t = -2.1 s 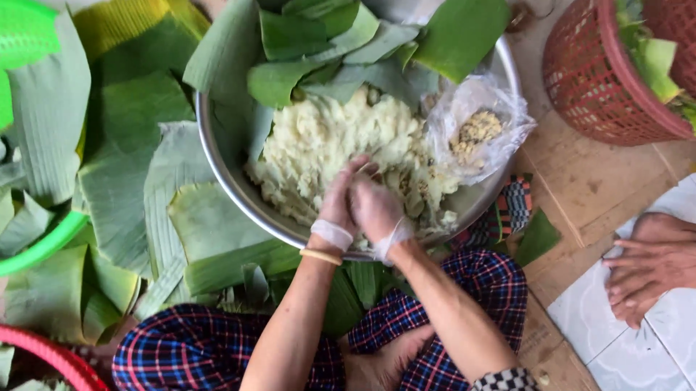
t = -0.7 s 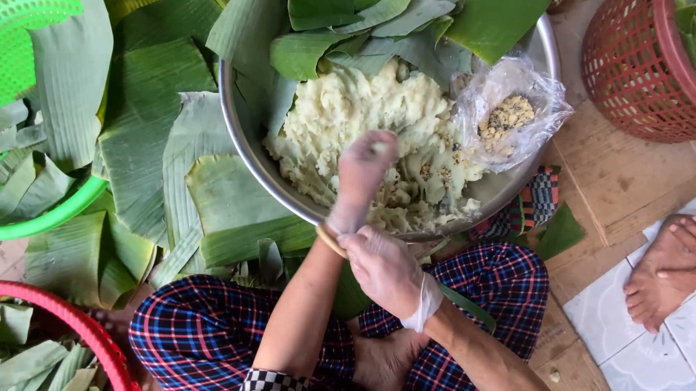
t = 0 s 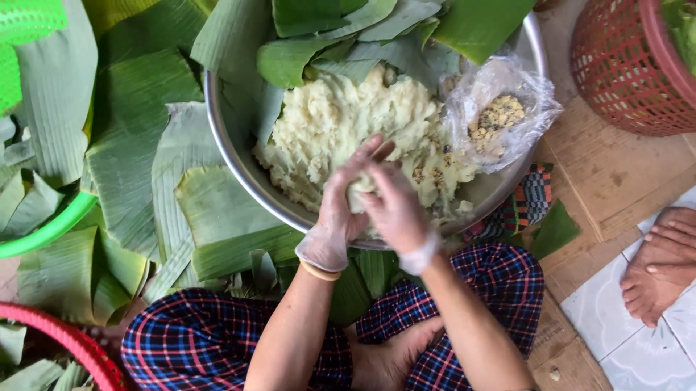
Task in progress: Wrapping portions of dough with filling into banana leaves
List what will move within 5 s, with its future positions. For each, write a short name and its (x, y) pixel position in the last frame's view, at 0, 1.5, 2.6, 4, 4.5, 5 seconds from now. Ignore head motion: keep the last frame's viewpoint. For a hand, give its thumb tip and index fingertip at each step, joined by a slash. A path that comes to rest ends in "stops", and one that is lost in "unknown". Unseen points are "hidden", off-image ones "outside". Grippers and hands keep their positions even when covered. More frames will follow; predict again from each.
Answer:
pale dough portion: (361, 193) (367, 196) (373, 182) (351, 191) (355, 183) (356, 191)
left hand: (360, 168)/(375, 133) (366, 175)/(370, 160) (360, 164)/(368, 148) (337, 159)/(339, 142) (344, 159)/(346, 158) (321, 168)/(352, 146)
right hand: (357, 190)/(356, 158) (434, 151)/(433, 142) (412, 170)/(409, 153) (357, 192)/(354, 152) (356, 207)/(347, 192) (363, 202)/(371, 155)

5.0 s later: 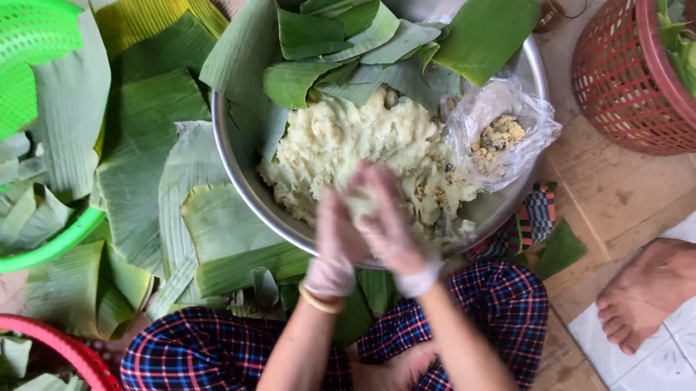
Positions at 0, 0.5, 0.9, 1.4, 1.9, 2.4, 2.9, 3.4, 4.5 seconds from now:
pale dough portion: (360, 203) (409, 187) (433, 202) (401, 235) (370, 214) (344, 196) (366, 213) (377, 219) hidden
banana leaf wrapper: (414, 79) (414, 79) (430, 65) (370, 198) (378, 213) (363, 187) (379, 205) (389, 206) (366, 208)
left hand: (326, 181)/(357, 159) (404, 171)/(402, 140) (412, 52)/(416, 52) (352, 231)/(367, 176) (344, 206)/(369, 194) (321, 185)/(340, 186) (339, 152)/(350, 175) (377, 173)/(359, 171) (364, 189)/(353, 179)
right hand: (367, 214)/(374, 168) (413, 188)/(405, 166) (438, 179)/(431, 172) (409, 209)/(383, 211) (410, 208)/(405, 174) (355, 230)/(341, 197) (405, 205)/(428, 166) (381, 213)/(398, 177) (373, 221)/(372, 215)

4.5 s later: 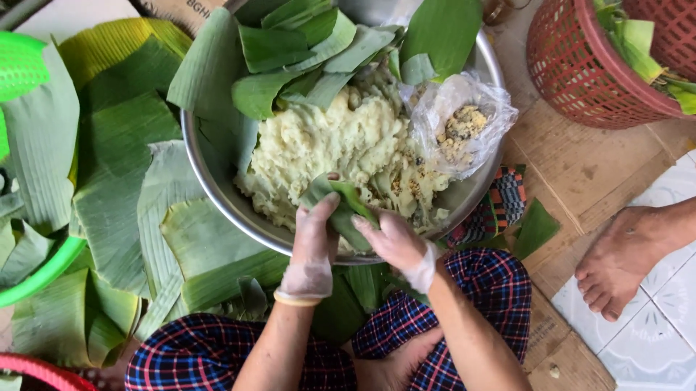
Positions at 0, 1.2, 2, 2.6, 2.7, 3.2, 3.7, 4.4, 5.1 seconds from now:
banana leaf wrapper: (344, 210) (318, 203) (267, 246) hidden hidden hidden hidden hidden hidden
pale dough portion: hidden hidden hidden hidden hidden hidden (393, 227) (319, 202) (325, 198)
left hand: (337, 191)/(327, 183) (303, 189)/(298, 163) (207, 217)/(242, 232) (239, 237)/(230, 211) (300, 179)/(304, 173) (295, 169)/(298, 168) (310, 169)/(311, 166) (304, 177)/(324, 155) (314, 169)/(320, 167)
right hand: (349, 221)/(349, 216) (319, 234)/(320, 219) (275, 250)/(274, 226) (342, 229)/(310, 216) (332, 235)/(309, 230) (365, 232)/(363, 233) (395, 217)/(377, 194) (312, 216)/(307, 169) (337, 197)/(330, 188)

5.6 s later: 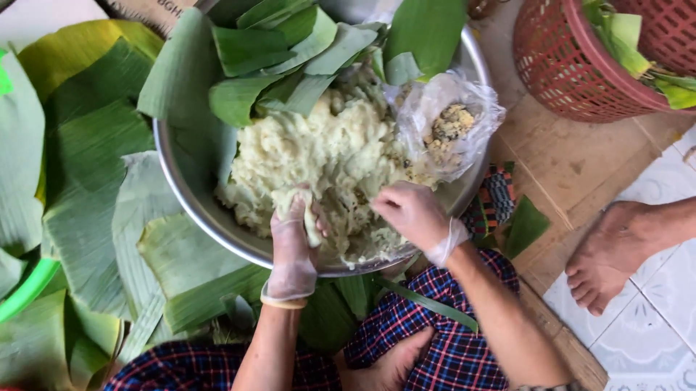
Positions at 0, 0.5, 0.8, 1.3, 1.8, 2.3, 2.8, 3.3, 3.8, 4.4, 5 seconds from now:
pale dough portion: (301, 211) (310, 205) (331, 203) (321, 210) (312, 208) (314, 199) (317, 209) (322, 210) (287, 228) (321, 251) (361, 214)
left hand: (299, 195)/(302, 192) (318, 201)/(323, 189) (326, 189)/(324, 172) (315, 189)/(321, 178) (281, 188)/(306, 175) (299, 197)/(305, 176) (301, 185)/(310, 175) (307, 192)/(306, 182) (263, 193)/(272, 186) (304, 213)/(318, 179) (212, 121)/(218, 136)
right hand: (385, 199)/(383, 197) (444, 137)/(439, 133) (436, 133)/(436, 126) (437, 145)/(437, 143) (322, 209)/(315, 206) (310, 209)/(305, 172) (321, 209)/(301, 179) (320, 222)/(316, 217) (333, 241)/(336, 197) (318, 258)/(316, 226) (344, 219)/(344, 203)

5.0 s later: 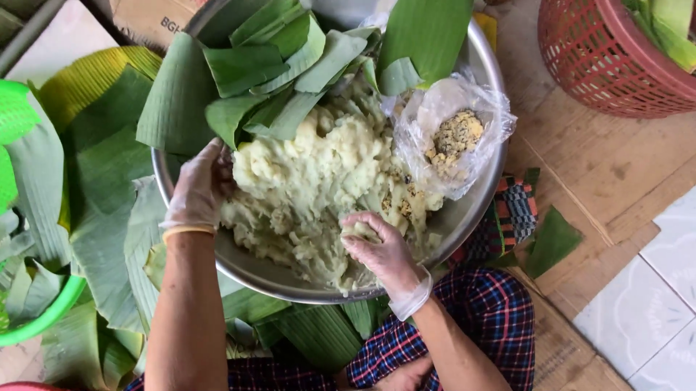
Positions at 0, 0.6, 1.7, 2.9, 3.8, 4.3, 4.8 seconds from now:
pale dough portion: (360, 232) (353, 243) (291, 267) (268, 222) (284, 261) hidden hidden
banana leaf wrapper: (229, 117) (216, 96) (279, 231) (292, 221) (285, 235) (283, 229) (273, 249)
left hand: (210, 139)/(217, 154) (193, 108)/(199, 105) (254, 261)/(270, 230) (249, 230)/(270, 214) (244, 222)/(281, 209) (283, 223)/(282, 212) (239, 225)/(273, 240)
right hand: (341, 238)/(342, 220) (357, 244)/(334, 231) (281, 264)/(261, 246) (334, 291)/(301, 252) (303, 256)/(312, 210) (282, 246)/(300, 255) (286, 260)/(291, 248)

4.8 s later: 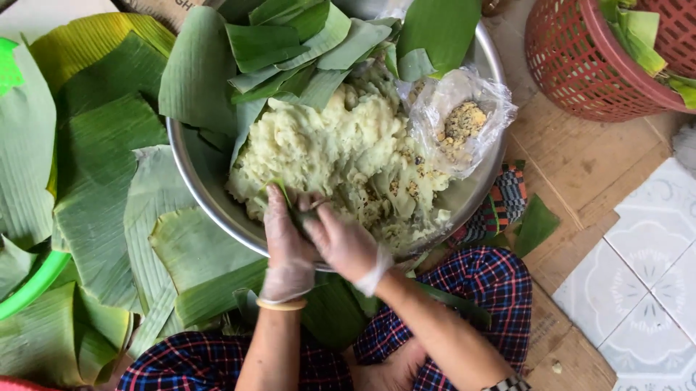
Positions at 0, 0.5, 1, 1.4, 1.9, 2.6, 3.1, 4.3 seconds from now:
banana leaf wrapper: (296, 212) (294, 230) (115, 335) hidden hidden hidden hidden hidden
pale dough portion: hidden hidden hidden hidden hidden (364, 227) (320, 232) (367, 213)
left hand: (268, 184)/(299, 202) (266, 203)/(292, 226) (158, 307)/(131, 295) (111, 327)/(65, 299) (214, 203)/(181, 172) (220, 198)/(211, 173) (245, 196)/(222, 169) (342, 200)/(348, 192)
right hand: (306, 225)/(307, 216) (296, 242)/(300, 234) (336, 255)/(336, 209) (281, 233)/(282, 229) (242, 200)/(244, 203) (366, 205)/(377, 222) (320, 241)/(328, 240) (395, 217)/(400, 208)

